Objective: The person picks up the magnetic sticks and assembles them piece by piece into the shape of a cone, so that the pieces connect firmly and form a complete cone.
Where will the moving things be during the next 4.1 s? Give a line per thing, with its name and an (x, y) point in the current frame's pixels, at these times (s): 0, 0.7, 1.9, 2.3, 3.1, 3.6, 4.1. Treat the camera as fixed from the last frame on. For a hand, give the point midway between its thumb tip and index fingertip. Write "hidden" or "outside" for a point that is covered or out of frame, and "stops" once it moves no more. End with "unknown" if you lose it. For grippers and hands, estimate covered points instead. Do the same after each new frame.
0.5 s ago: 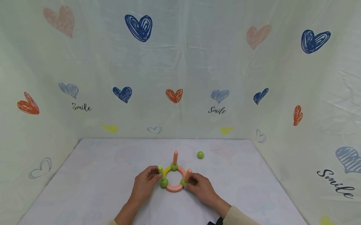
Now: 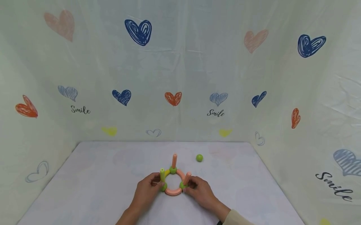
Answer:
green magnetic ball: (200, 158) (200, 158) (200, 158) (200, 158) (200, 157) (198, 153) (188, 150)
right hand: (181, 188) (181, 188) (202, 169) (201, 160) (198, 159) (196, 155) (186, 152)

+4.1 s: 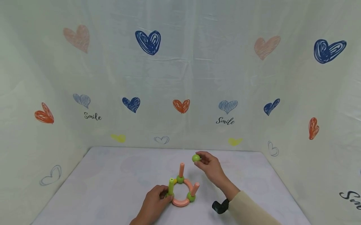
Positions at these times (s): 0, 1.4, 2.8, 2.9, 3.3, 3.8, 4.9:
green magnetic ball: (196, 159) (182, 164) (179, 171) (179, 171) (179, 171) (179, 172) (181, 173)
pink straight magnetic stick: (195, 189) (195, 189) (195, 189) (195, 189) (195, 189) (195, 189) (187, 182)
left hand: (171, 195) (171, 193) (172, 193) (172, 193) (172, 192) (175, 174) (181, 174)
right hand: (193, 160) (180, 165) (176, 173) (176, 174) (176, 174) (190, 179) (183, 183)

